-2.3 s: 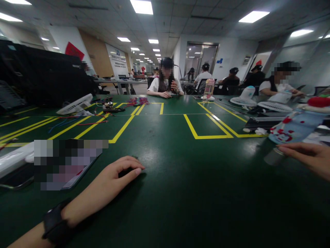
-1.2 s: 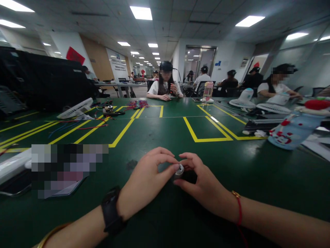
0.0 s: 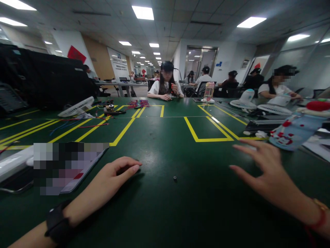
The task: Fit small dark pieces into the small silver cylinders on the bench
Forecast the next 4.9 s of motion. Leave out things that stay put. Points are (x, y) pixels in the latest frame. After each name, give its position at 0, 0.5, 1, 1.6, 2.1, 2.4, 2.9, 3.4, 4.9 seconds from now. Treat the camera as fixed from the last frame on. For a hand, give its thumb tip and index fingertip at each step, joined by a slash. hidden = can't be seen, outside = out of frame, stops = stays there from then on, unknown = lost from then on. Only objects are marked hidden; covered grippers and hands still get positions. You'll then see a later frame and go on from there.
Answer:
small silver cylinder: hidden hidden (264, 162) (264, 161) (178, 171) (179, 171) (182, 170) (263, 160) (267, 162)
small dark ring piece: (175, 178) hidden hidden hidden hidden (180, 166) (175, 175) (174, 177) hidden
left hand: (139, 167)/(143, 166) (140, 169)/(142, 170) (141, 170)/(143, 170) (140, 171)/(143, 171) (141, 170)/(145, 169) (177, 164)/(180, 163) (174, 175)/(177, 175) (140, 169)/(144, 167) (145, 172)/(146, 172)
right hand: (233, 169)/(235, 148) (232, 151)/(228, 148) unknown

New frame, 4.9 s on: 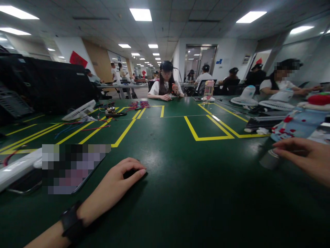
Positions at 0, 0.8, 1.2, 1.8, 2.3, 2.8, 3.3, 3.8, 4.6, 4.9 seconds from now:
small silver cylinder: (270, 159) (256, 154) (180, 172) (182, 170) (227, 155) (266, 157) (266, 157) (266, 157) (264, 156) (227, 157)
small dark ring piece: hidden hidden hidden (173, 164) (174, 177) (174, 177) hidden hidden hidden hidden
left hand: (146, 171)/(147, 171) (146, 172)/(148, 172) (146, 173)/(149, 171) (172, 165)/(175, 167) (147, 168)/(152, 165) (140, 169)/(146, 169) (142, 174)/(146, 174) (144, 174)/(148, 174) stops
right hand: (277, 149)/(279, 147) (259, 156)/(260, 147) (180, 181)/(175, 164) (185, 180)/(180, 165) (226, 161)/(225, 145) (262, 158)/(271, 143) (180, 172)/(179, 172) (273, 148)/(274, 148) (273, 152)/(269, 148) (231, 158)/(229, 146)

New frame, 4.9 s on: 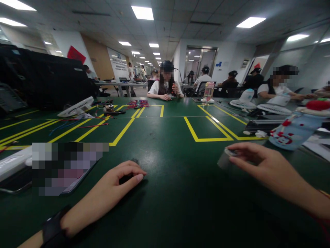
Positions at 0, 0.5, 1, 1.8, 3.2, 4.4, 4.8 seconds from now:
small silver cylinder: (227, 158) (179, 173) (180, 172) (261, 159) (260, 160) (249, 155) (178, 172)
small dark ring piece: hidden (179, 167) (173, 160) (172, 179) hidden hidden hidden
left hand: (143, 176)/(147, 176) (149, 172)/(152, 173) (173, 161)/(175, 162) (136, 170)/(141, 163) (142, 172)/(143, 176) (143, 171)/(145, 177) (143, 170)/(144, 174)
right hand: (232, 159)/(229, 148) (182, 177)/(176, 164) (182, 181)/(179, 160) (256, 162)/(258, 149) (266, 152)/(269, 153) (251, 156)/(249, 147) (179, 179)/(171, 163)

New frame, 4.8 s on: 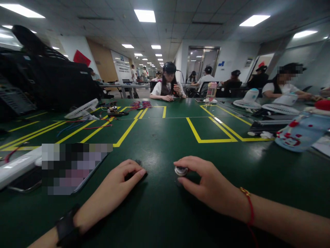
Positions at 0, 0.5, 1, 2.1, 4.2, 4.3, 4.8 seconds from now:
small silver cylinder: (180, 174) (183, 172) (185, 173) (274, 163) (274, 163) (275, 162) (185, 178)
small dark ring piece: hidden (183, 167) (177, 179) (177, 179) hidden hidden hidden
left hand: (146, 171)/(147, 175) (184, 166)/(187, 167) (176, 178)/(178, 177) (140, 174)/(142, 170) (140, 176)/(143, 172) (140, 176)/(143, 172) (142, 173)/(144, 171)
right hand: (182, 181)/(174, 165) (182, 185)/(181, 160) (187, 185)/(181, 167) (185, 186)/(181, 172) unknown

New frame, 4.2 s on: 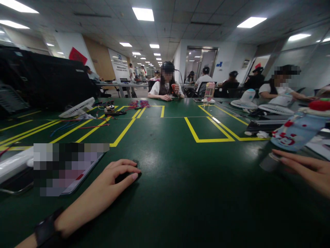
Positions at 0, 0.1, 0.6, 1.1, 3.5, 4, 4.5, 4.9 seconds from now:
small silver cylinder: (270, 163) (272, 162) (183, 178) (182, 175) (283, 165) (270, 159) (181, 179) (185, 178)
left hand: (138, 176)/(141, 172) (138, 176)/(141, 172) (140, 173)/(142, 171) (182, 166)/(185, 169) (145, 177)/(150, 177) (146, 176)/(151, 176) (152, 172)/(156, 170) (179, 168)/(182, 171)

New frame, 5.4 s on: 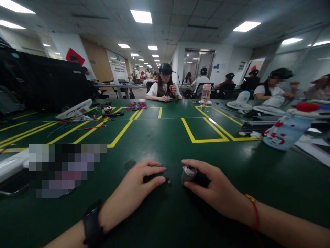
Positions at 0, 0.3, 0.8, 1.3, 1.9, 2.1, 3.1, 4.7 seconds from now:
small silver cylinder: (188, 175) (255, 156) (268, 161) (268, 161) (268, 161) (253, 163) (182, 175) hidden
small dark ring piece: (169, 182) (169, 182) (169, 182) hidden hidden hidden (172, 174) hidden
left hand: (164, 178)/(168, 170) (136, 170)/(141, 168) (142, 175)/(146, 176) (143, 176)/(147, 178) (143, 176)/(147, 177) (143, 177)/(147, 178) (171, 173)/(174, 175) (146, 172)/(149, 170)
right hand: (189, 184)/(183, 162) (250, 161)/(253, 147) (178, 190)/(172, 177) (269, 149)/(271, 151) (276, 154)/(274, 151) unknown

